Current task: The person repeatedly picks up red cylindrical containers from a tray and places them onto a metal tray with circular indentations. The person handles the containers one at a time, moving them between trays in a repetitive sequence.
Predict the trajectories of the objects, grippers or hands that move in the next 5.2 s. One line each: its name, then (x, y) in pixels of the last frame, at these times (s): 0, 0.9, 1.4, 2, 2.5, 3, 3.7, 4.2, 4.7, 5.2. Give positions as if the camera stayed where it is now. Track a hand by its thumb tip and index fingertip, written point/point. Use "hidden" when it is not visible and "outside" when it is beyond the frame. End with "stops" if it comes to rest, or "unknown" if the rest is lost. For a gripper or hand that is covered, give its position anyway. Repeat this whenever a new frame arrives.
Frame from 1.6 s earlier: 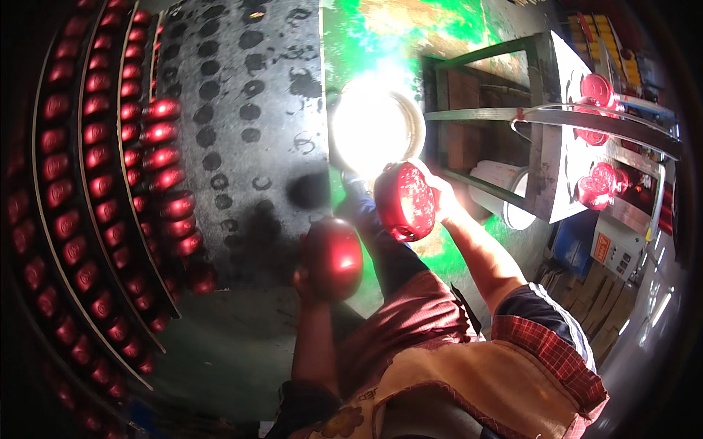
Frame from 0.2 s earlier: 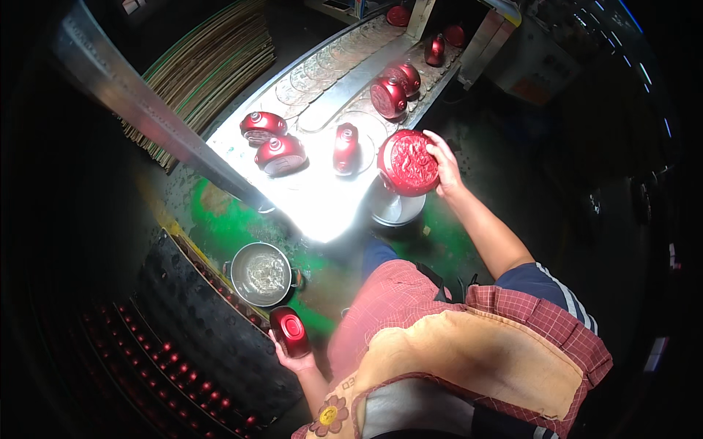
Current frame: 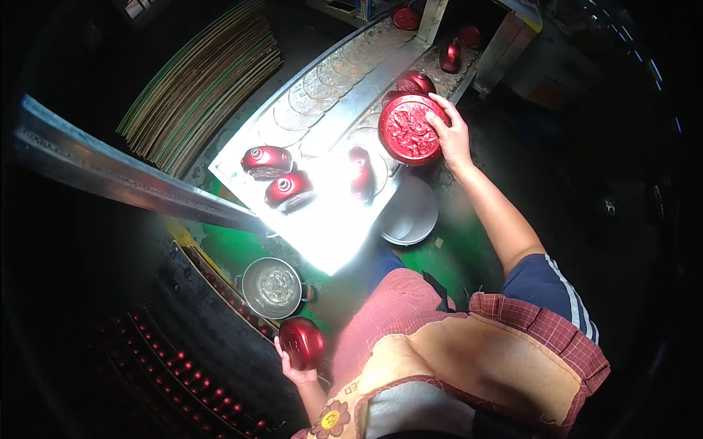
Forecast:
red round bottle: (413, 128) (404, 93) stops
red round bottle: (301, 344) (275, 127) (427, 81) stops
red round bottle: (274, 415) (274, 415) (274, 415) (274, 415) (274, 415) (274, 415) (274, 415) (271, 414) (282, 418) (264, 386)
red round bottle: (250, 401) (250, 401) (250, 401) (250, 401) (250, 401) (250, 401) (250, 401) (250, 404) (261, 400) (286, 338)
red round bottle: (360, 172) (360, 172) (383, 117) (428, 88) (428, 88) hidden hidden hidden hidden hidden
red round bottle: (289, 191) (289, 191) (289, 191) (388, 122) (410, 125) (411, 313) hidden hidden hidden hidden
red round bottle: (267, 162) (267, 162) (267, 162) (366, 169) (381, 162) (381, 162) hidden hidden hidden hidden
left hand: (283, 353)/(275, 335) (294, 92)/(276, 77) (310, 119)/(307, 112) (373, 175)/(364, 162) (378, 195)/(362, 173) (326, 399)/(322, 393) (289, 432)/(285, 434) (273, 413)/(266, 419) (277, 421)/(272, 423) (245, 395)/(244, 377)
right hand: (426, 111)/(429, 93) (381, 98)/(374, 79) (388, 111)/(397, 89) (384, 136)/(394, 104) (415, 125)/(434, 101) (326, 329)/(307, 328) (266, 412)/(257, 415) (253, 410)/(246, 414) (262, 403)/(250, 409) (259, 331)/(254, 335)

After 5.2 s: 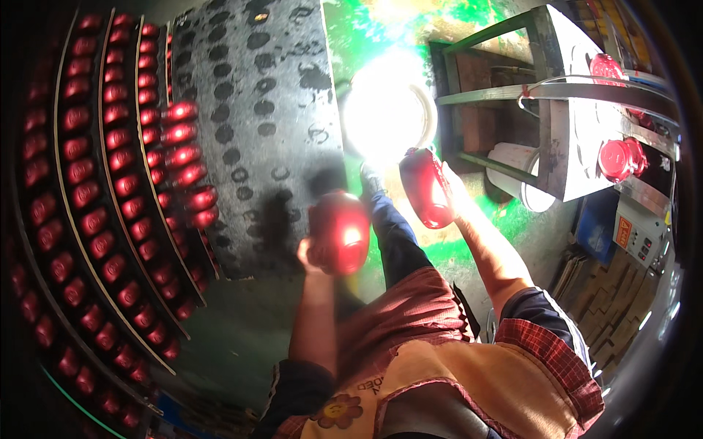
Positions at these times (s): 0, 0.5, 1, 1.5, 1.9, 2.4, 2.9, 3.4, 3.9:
red round bottle: (338, 233) (417, 167) (452, 165) (539, 232) (631, 223) (631, 168) (627, 153) (625, 146) (625, 146)
red round bottle: (426, 188) (537, 125) (595, 208) (637, 259) (671, 221) (656, 180) (671, 177) stops
left hand: (313, 238)/(325, 203) (423, 161)/(418, 143) (421, 158)/(458, 127) (535, 229)/(521, 194) (630, 203)/(626, 190) (623, 169)/(631, 155) (619, 161)/(627, 154) stops
right hand: (440, 158)/(415, 155) (478, 124)/(464, 115) (544, 144)/(519, 125) (609, 217)/(612, 204) (639, 190)/(639, 178) (618, 152)/(624, 146) (639, 161)/(641, 160) (638, 136)/(641, 140) (633, 141)/(635, 143)

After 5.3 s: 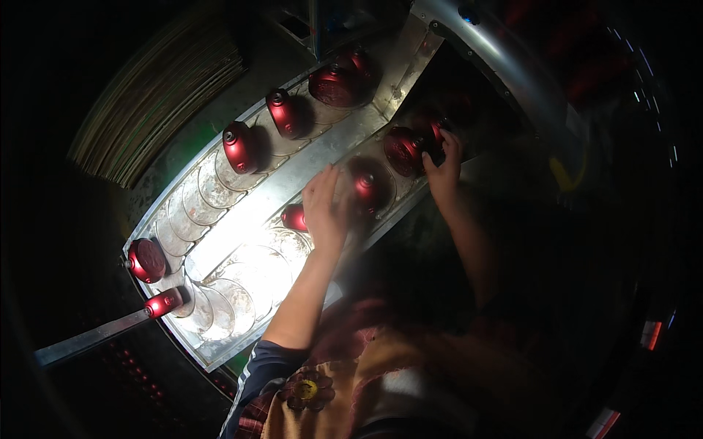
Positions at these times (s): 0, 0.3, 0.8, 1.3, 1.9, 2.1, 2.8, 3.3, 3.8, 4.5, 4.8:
red round bottle: (368, 187) (379, 176) (391, 173) hidden hidden hidden hidden hidden hidden hidden hidden
red round bottle: hidden hidden hidden hidden hidden hidden hidden hidden (157, 408) (149, 394) (149, 394)
red round bottle: hidden hidden hidden hidden hidden hidden hidden hidden (152, 403) (148, 385) (149, 381)
red round bottle: (297, 217) (342, 219) (346, 222) (383, 204) (383, 204) (383, 204) (383, 204) hidden hidden hidden hidden
red round bottle: (334, 86) (334, 86) (334, 86) (284, 135) (297, 277) (295, 287) (331, 297) (331, 297) hidden hidden hidden
red round bottle: (164, 303) (164, 303) (164, 303) (164, 303) (240, 333) (258, 311) (297, 311) (297, 311) hidden hidden hidden
left hand: (347, 197)/(337, 171) (338, 223)/(331, 204) (340, 222)/(348, 206) (262, 326)/(248, 313) (253, 298)/(245, 288) (272, 280)/(265, 269) (297, 335)/(294, 324) (242, 421)/(240, 416) (217, 430)/(215, 427) (163, 383)/(156, 383) (161, 383)/(158, 387)
right hand: (423, 154)/(440, 130) (372, 190)/(394, 161) (393, 155)/(413, 127) (277, 120)/(281, 109) (301, 231)/(312, 225) (293, 240)/(305, 233) (345, 264)/(347, 253) (238, 391)/(236, 388) (185, 393)/(182, 390) (162, 383)/(156, 385) (160, 380)/(154, 382)

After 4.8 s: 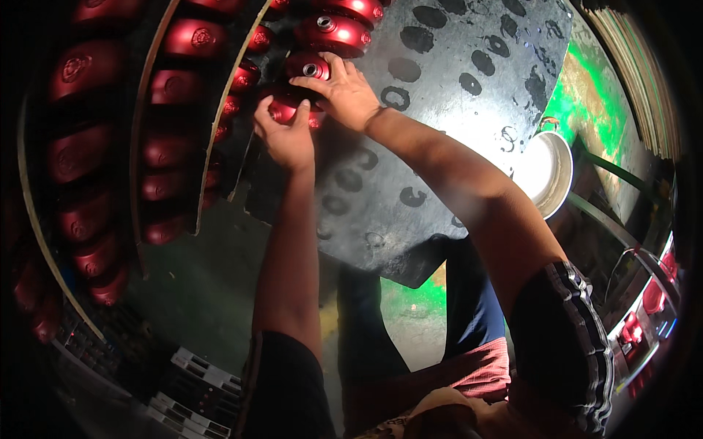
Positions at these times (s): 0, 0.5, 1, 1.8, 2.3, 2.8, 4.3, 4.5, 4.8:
red round bottle: (292, 112) (355, 117) (565, 234) (561, 225) (465, 185) (368, 189) hidden hidden hidden
red round bottle: (312, 71) (470, 165) (590, 240) (581, 235) (541, 155) (479, 174) (468, 160) stops
red round bottle: (334, 34) (334, 34) (334, 34) (334, 34) (334, 34) (334, 34) (422, 163) (503, 203) (574, 216)
red round bottle: (354, 7) (354, 7) (354, 7) (354, 7) (354, 7) (354, 7) (556, 146) (571, 207) (583, 225)
left hand: (307, 106)/(270, 99) (310, 138)/(292, 113) (526, 206)/(533, 210) (544, 215)/(541, 208) (437, 197)/(427, 169) (375, 209)/(367, 191) (373, 182)/(366, 120) (483, 164)/(512, 157) (573, 193)/(583, 204)
right hand: (319, 101)/(293, 81) (464, 178)/(461, 146) (586, 229)/(575, 219) (580, 222)/(569, 213) (527, 183)/(537, 159) (470, 208)/(470, 185) (583, 150)/(575, 132) (579, 202)/(571, 193) (590, 216)/(588, 199)

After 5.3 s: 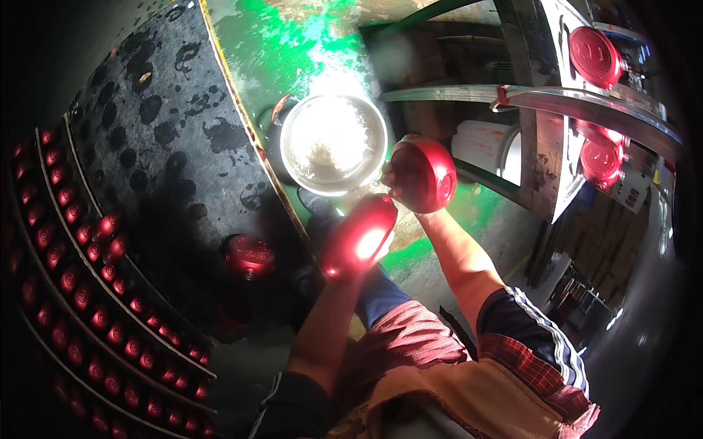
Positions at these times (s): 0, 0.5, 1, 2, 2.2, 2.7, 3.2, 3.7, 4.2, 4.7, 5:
red round bottle: (358, 236) (273, 263) (184, 288) (188, 300) stops
red round bottle: (422, 173) (382, 142) (214, 199) (216, 202) (222, 220) stops
red round bottle: (115, 248) (115, 248) (115, 248) (129, 265) (147, 310) (271, 371) (268, 382) (302, 295) (354, 417) (351, 390) (406, 388)
red round bottle: (107, 225) (107, 225) (107, 225) (107, 225) (107, 225) (123, 232) (191, 206) (446, 198) (582, 319) (598, 310) (605, 239)
left hand: (375, 214)/(384, 212) (236, 273)/(241, 242) (198, 286)/(179, 286) (130, 261)/(119, 269) (159, 322)/(144, 324) (276, 388)/(260, 383) (260, 393)/(242, 363) (302, 275)/(322, 244) (295, 392)/(333, 340) (325, 394)/(310, 378) (381, 393)/(361, 381)
right hand: (423, 154)/(399, 152) (404, 128)/(387, 119) (229, 209)/(208, 206) (230, 215)/(213, 215) (227, 227)/(206, 228) (120, 227)/(106, 230) (200, 190)/(192, 161) (425, 164)/(381, 175) (584, 249)/(573, 295) (605, 278)/(609, 281) (613, 231)/(614, 222)

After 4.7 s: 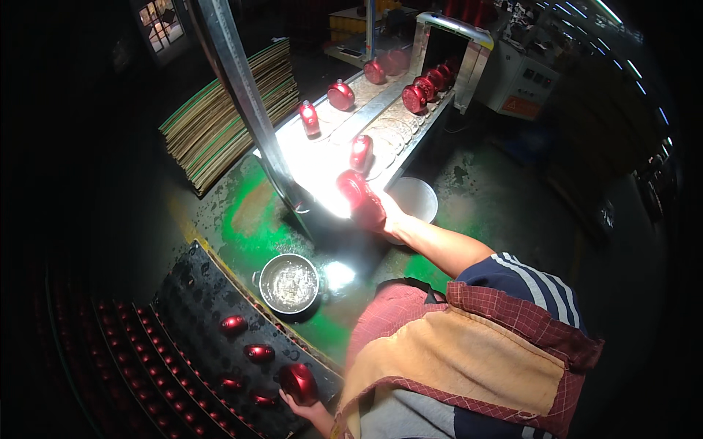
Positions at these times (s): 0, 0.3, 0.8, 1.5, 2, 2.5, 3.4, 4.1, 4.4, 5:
red round bottle: (264, 398) (264, 398) (264, 398) (264, 398) (264, 398) (264, 398) (264, 398) (270, 390) (273, 394) (266, 339)
red round bottle: (231, 383) (231, 383) (231, 383) (231, 383) (231, 383) (231, 383) (231, 383) (235, 374) (234, 373) (275, 286)
red round bottle: (298, 385) (315, 362) (363, 147) (392, 98) (404, 93) (407, 93) hidden hidden hidden hidden
red round bottle: (360, 199) (425, 152) (410, 91) (430, 67) (430, 67) (430, 67) hidden hidden hidden hidden
red round bottle: (361, 153) (361, 153) (361, 153) (390, 117) (410, 103) (422, 80) hidden hidden hidden hidden
left hand: (285, 395)/(278, 386) (303, 372)/(289, 365) (350, 171)/(330, 163) (390, 121)/(391, 111) (400, 109)/(395, 98) (397, 193)/(394, 189) (320, 400)/(314, 400) (285, 379)/(274, 386) (284, 389)/(275, 394) (265, 343)/(266, 328)
right hand: (366, 181)/(350, 182) (431, 139)/(435, 133) (405, 97)/(401, 88) (392, 113)/(398, 98) (407, 106)/(412, 92) (395, 146)/(388, 139) (284, 335)/(272, 338) (252, 384)/(237, 378) (241, 372)/(230, 371) (279, 273)/(274, 280)

